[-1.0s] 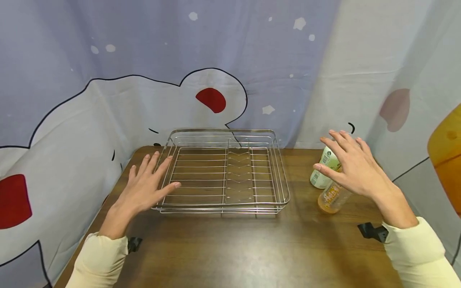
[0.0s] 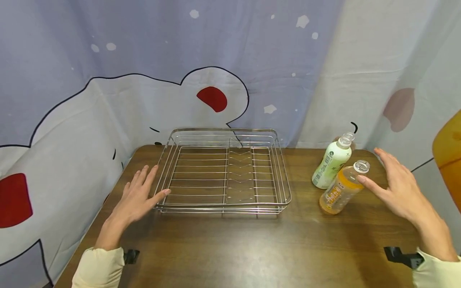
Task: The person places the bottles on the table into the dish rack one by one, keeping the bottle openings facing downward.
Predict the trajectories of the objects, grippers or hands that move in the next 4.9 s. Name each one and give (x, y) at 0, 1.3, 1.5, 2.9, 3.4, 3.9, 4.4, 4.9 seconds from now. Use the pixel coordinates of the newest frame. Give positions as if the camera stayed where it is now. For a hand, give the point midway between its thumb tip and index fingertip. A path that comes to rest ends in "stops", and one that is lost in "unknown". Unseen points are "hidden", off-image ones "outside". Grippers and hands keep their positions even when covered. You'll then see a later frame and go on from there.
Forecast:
clear bottle with orange label: (343, 190) (343, 190) (343, 190) (340, 185) (343, 181) (343, 173) (336, 164) (321, 157)
right hand: (363, 161) (338, 197) (335, 197) (329, 199) (333, 195) (334, 189) (329, 180) (324, 174)

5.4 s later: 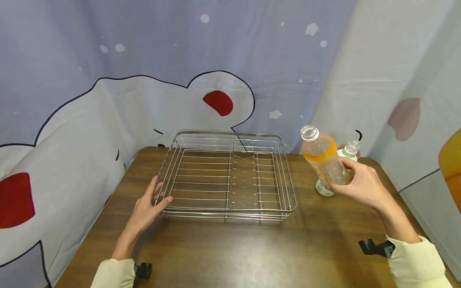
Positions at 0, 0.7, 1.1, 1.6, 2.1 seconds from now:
clear bottle with orange label: (323, 160) (299, 157) (288, 154) (277, 156) (272, 157)
right hand: (324, 175) (309, 165) (301, 162) (295, 161) (291, 161)

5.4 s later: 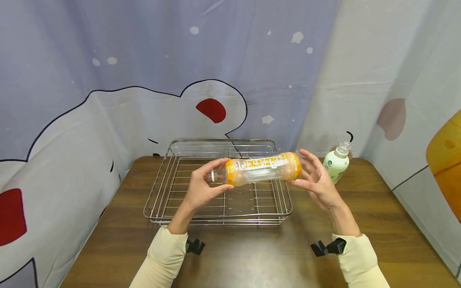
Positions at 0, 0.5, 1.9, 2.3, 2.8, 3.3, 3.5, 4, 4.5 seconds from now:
clear bottle with orange label: (258, 170) (261, 171) (261, 172) (266, 168) (277, 158) (283, 149) (285, 145) (285, 140) (283, 142)
left hand: (229, 174) (231, 175) (231, 174) (217, 172) (179, 172) (158, 184) (159, 188) (160, 192) (161, 194)
right hand: (293, 165) (285, 167) (284, 167) (289, 163) (300, 155) (307, 146) (308, 143) (305, 136) (300, 136)

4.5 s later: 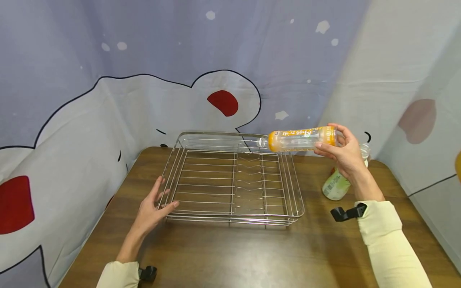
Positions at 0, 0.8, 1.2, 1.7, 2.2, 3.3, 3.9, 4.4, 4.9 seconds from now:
clear bottle with orange label: (299, 140) (294, 142) (294, 141) (290, 143) stops
right hand: (317, 135) (308, 133) (309, 131) (301, 133) (297, 131) (297, 134) (304, 127) (318, 119) (351, 121)

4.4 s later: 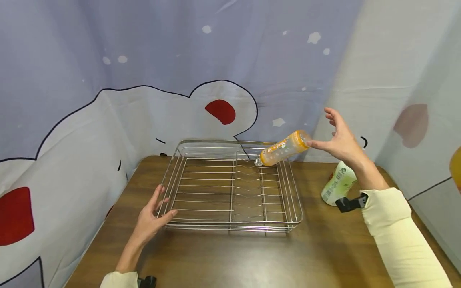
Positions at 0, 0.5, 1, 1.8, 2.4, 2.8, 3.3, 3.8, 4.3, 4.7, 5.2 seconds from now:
white and light green bottle: (341, 181) (341, 181) (341, 181) (341, 181) (341, 181) (343, 179) (341, 178) (345, 178) (352, 177) (354, 172) (349, 165)
right hand: (313, 125) (345, 126) (371, 141) (352, 176) (340, 183) (331, 186) (327, 187) (330, 186) (336, 185) (339, 182) (334, 178)

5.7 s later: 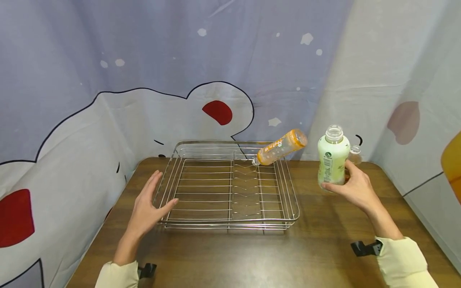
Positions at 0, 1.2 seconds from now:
white and light green bottle: (333, 159) (302, 161)
left hand: (169, 184) (237, 164)
right hand: (324, 174) (305, 174)

